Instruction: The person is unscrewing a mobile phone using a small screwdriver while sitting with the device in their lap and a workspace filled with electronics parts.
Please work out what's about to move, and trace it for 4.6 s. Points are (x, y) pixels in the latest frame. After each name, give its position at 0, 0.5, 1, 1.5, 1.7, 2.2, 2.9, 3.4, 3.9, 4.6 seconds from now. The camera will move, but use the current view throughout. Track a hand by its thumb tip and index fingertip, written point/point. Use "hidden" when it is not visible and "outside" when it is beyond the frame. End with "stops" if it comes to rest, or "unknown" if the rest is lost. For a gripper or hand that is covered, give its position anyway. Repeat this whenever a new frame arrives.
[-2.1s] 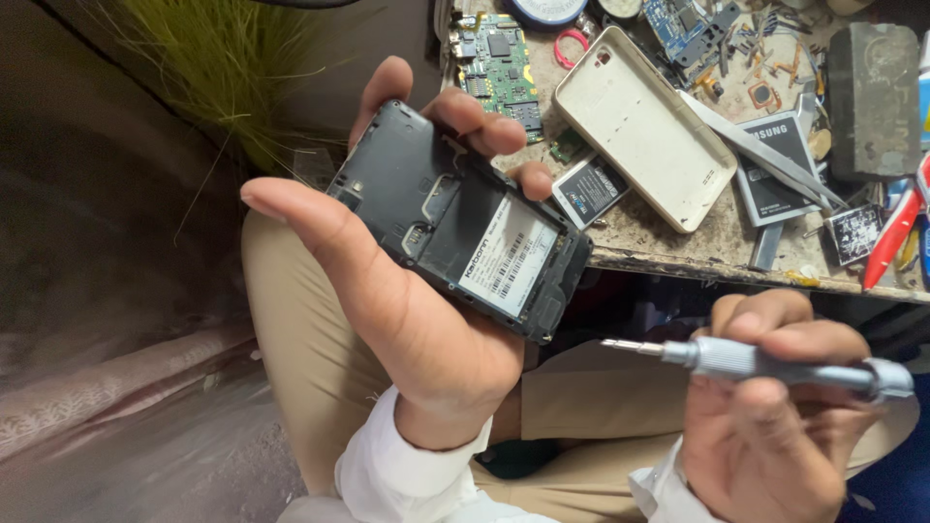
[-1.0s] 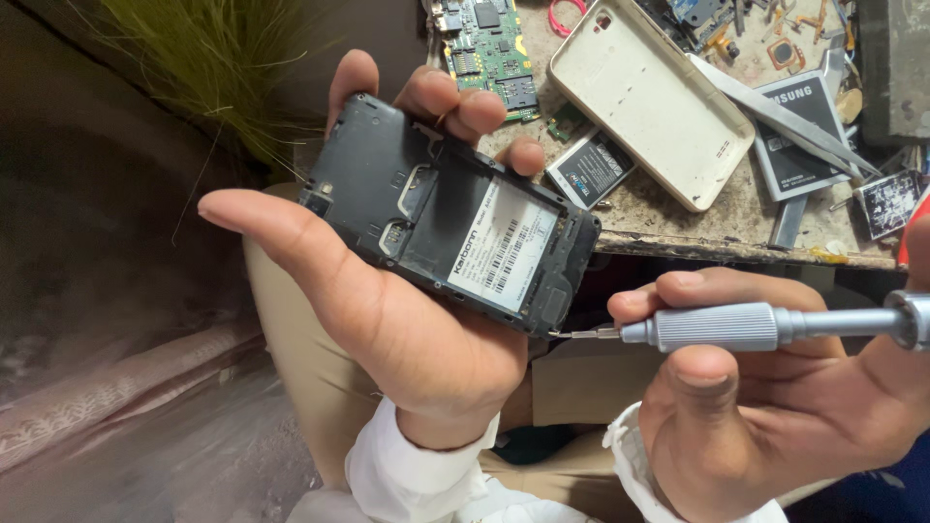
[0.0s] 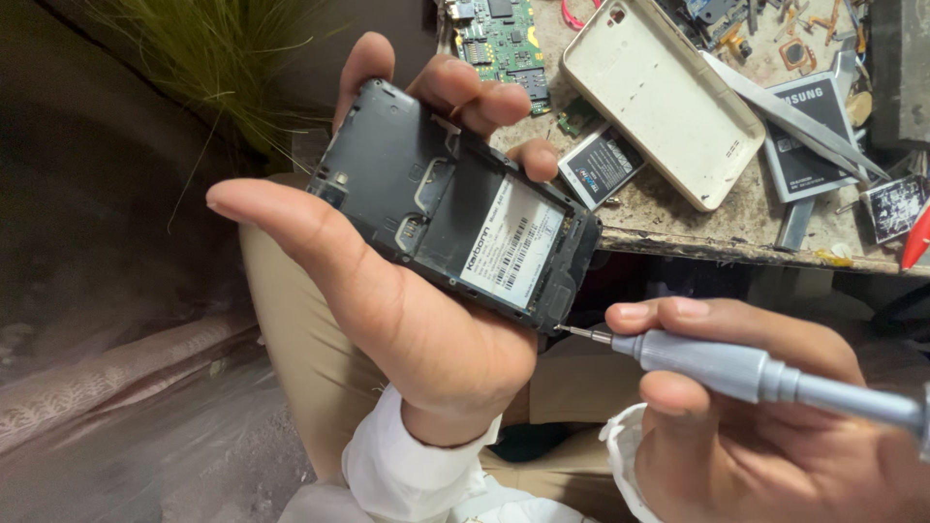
black phone without back cover: (453, 208) (454, 216) (451, 210) (601, 249) (633, 248) (641, 270) (663, 296) (672, 298) (706, 307) (695, 293)
silver precision screwdriver: (745, 373) (742, 380) (758, 318) (824, 223) (809, 226) (823, 238) outside outside (922, 328) outside
left hand: (248, 238)/(405, 118) (246, 240)/(413, 125) (248, 221)/(410, 107) (720, 240)/(686, 201) (746, 254)/(715, 220) (739, 249)/(722, 241) (752, 280)/(743, 264) (763, 269)/(765, 249) (740, 284)/(773, 253) (795, 299)/(766, 207)
right hand: (642, 354)/(716, 312) (649, 350)/(772, 264) (725, 335)/(897, 306) (858, 234)/(911, 205) (862, 225)/(899, 199) (875, 242)/(909, 217) outside (929, 299)/outside (871, 295)/outside outside

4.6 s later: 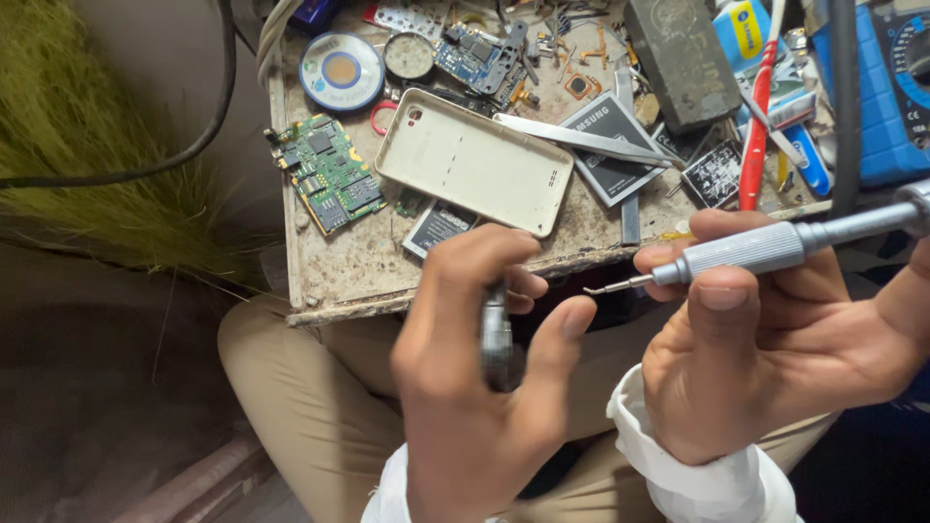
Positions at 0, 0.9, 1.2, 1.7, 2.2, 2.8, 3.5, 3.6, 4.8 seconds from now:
black phone without back cover: (497, 327) (367, 331) (370, 333) (372, 333) (353, 341) (309, 357) (334, 346) (335, 345) (337, 328)
silver precision screwdriver: (763, 247) (667, 280) (664, 280) (671, 276) (726, 207) (597, 114) (622, 143) (628, 144) (662, 228)
left hand: (583, 302)/(525, 239) (173, 348)/(332, 257) (176, 357)/(335, 257) (177, 360)/(337, 260) (146, 375)/(306, 267) (91, 426)/(251, 290) (121, 400)/(282, 267) (116, 399)/(284, 269) (120, 388)/(298, 242)
right hand: (710, 271)/(900, 223) (606, 295)/(785, 233) (601, 300)/(781, 239) (625, 290)/(778, 233) (579, 197)/(745, 108) (513, 122)/(617, 52) (569, 178)/(695, 69) (570, 178)/(699, 68) (587, 268)/(713, 174)

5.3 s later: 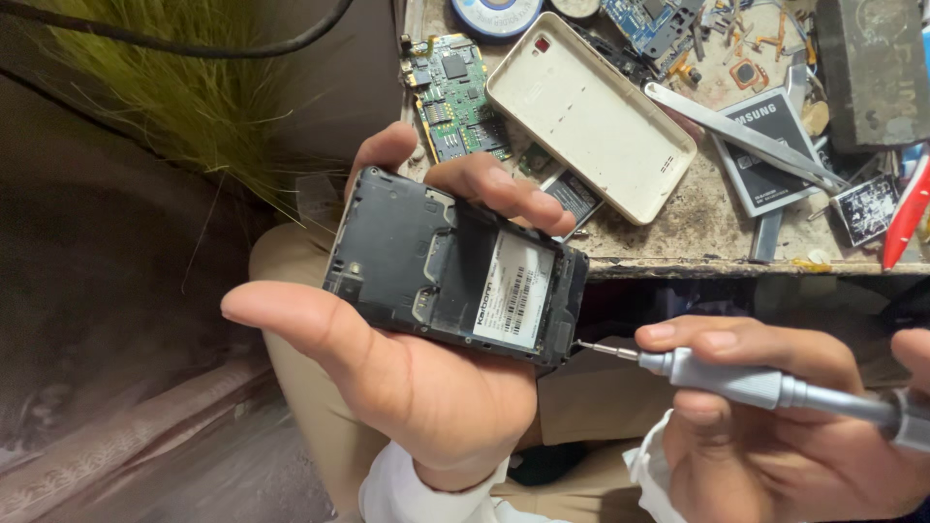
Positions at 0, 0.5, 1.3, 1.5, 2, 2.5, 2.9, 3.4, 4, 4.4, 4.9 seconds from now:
black phone without back cover: (453, 267) (450, 273) (455, 270) (457, 268) (452, 270) (449, 270) (449, 269) (448, 270) (444, 269) (446, 280) (451, 308)
silver precision screwdriver: (756, 386) (737, 401) (732, 378) (732, 375) (736, 385) (733, 387) (731, 386) (722, 396) (695, 381) (687, 381) (691, 419)
left hand: (242, 319)/(429, 185) (243, 315)/(423, 193) (251, 310)/(430, 186) (250, 309)/(432, 188) (249, 314)/(426, 191) (247, 311)/(425, 187) (249, 311)/(425, 187) (250, 320)/(420, 194) (247, 324)/(418, 191) (240, 308)/(406, 172) (246, 323)/(404, 180)
right hand: (691, 373)/(904, 324) (691, 395)/(884, 336) (684, 371)/(877, 317) (680, 366)/(871, 314) (681, 371)/(925, 301) (675, 384)/(903, 321) (672, 388)/(914, 329) (664, 377)/(834, 312) (641, 399)/(654, 299) (643, 409)/(772, 315) (642, 416)/(793, 311)

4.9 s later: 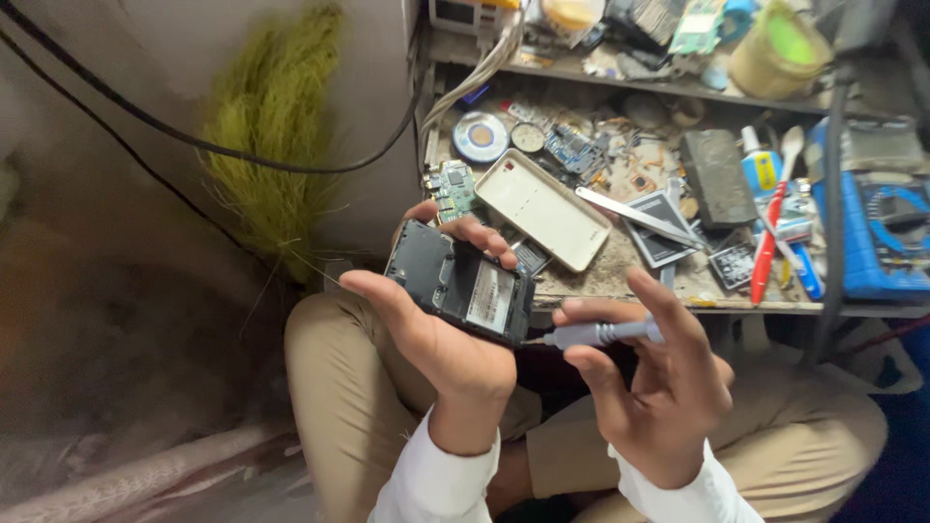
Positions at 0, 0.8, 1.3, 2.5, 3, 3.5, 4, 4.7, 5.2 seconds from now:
black phone without back cover: (459, 283) (468, 285) (409, 268) (462, 288) (458, 300) (452, 299) (458, 296) (449, 295) (446, 296)
silver precision screwdriver: (599, 334) (613, 339) (541, 341) (604, 340) (582, 348) (582, 322) (611, 347) (589, 356) (595, 345)
left hand: (342, 280)/(434, 209) (345, 275)/(441, 209) (275, 239)/(395, 186) (331, 280)/(428, 210) (334, 296)/(436, 226) (330, 295)/(426, 233) (337, 290)/(431, 228) (325, 298)/(433, 244) (326, 315)/(433, 253)
right hand: (574, 340)/(639, 262) (564, 337)/(643, 259) (511, 344)/(595, 280) (581, 356)/(637, 290) (571, 363)/(610, 314) (553, 333)/(603, 290) (583, 347)/(689, 284) (566, 367)/(637, 310) (573, 339)/(639, 305)

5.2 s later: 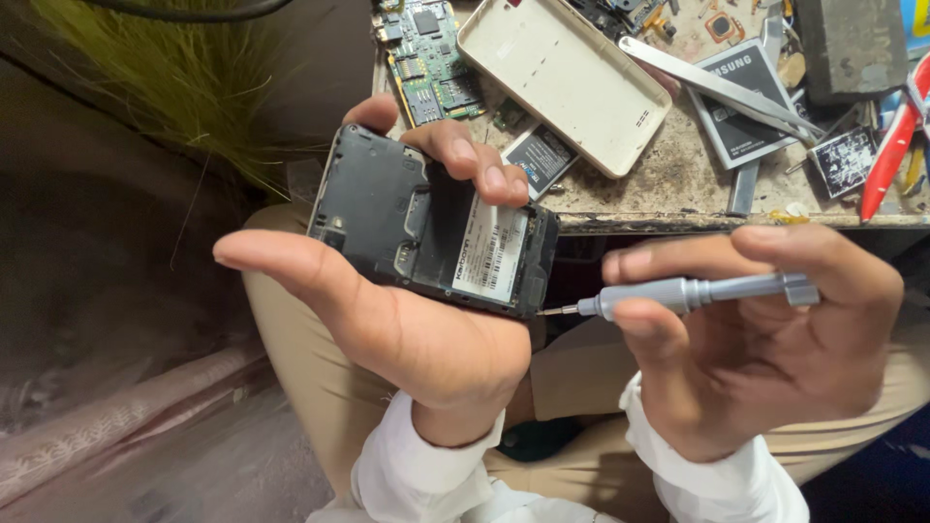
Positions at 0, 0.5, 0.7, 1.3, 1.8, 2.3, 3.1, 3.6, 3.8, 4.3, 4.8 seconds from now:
black phone without back cover: (433, 224) (435, 219) (434, 224) (446, 241) (446, 234) (459, 258) (437, 266) (437, 257) (436, 259) (444, 265) (448, 272)
silver precision screwdriver: (676, 296) (672, 318) (663, 332) (671, 373) (657, 373) (677, 386) (643, 336) (647, 360) (641, 375) (645, 349) (646, 377)
left hand: (236, 265)/(406, 151) (232, 256)/(407, 149) (234, 252)/(411, 149) (228, 262)/(400, 116) (239, 256)/(411, 127) (235, 274)/(406, 134) (216, 258)/(388, 132) (212, 246)/(389, 124) (209, 250)/(379, 127) (220, 237)/(400, 134) (211, 255)/(400, 137)
right hand: (638, 287)/(761, 231) (649, 333)/(761, 288) (627, 306)/(736, 223) (638, 381)/(720, 321) (611, 369)/(695, 305) (608, 374)/(758, 317) (603, 347)/(690, 258) (583, 364)/(693, 290) (571, 374)/(682, 308) (589, 351)/(696, 269) (623, 371)/(718, 299)

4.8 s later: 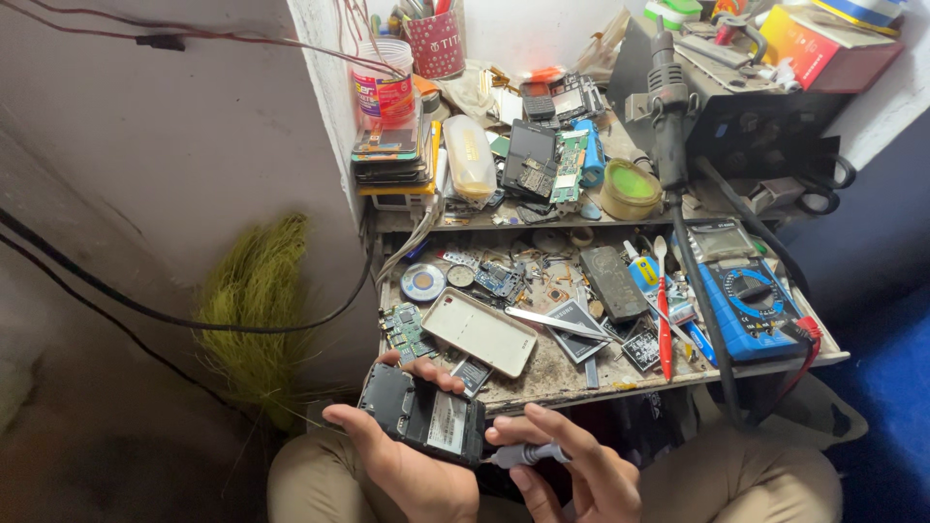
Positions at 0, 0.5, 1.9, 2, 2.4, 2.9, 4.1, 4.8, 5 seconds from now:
silver precision screwdriver: (523, 455) (527, 450) (536, 440) (536, 440) (535, 441) (528, 451) (543, 432) (528, 444) (529, 433)
right hand: (519, 459)/(535, 403) (506, 463)/(534, 400) (505, 454)/(546, 392) (506, 454)/(547, 394) (508, 457)/(546, 389) (512, 452)/(538, 408) (508, 445)/(570, 385) (530, 441)/(558, 416) (515, 446)/(552, 408)

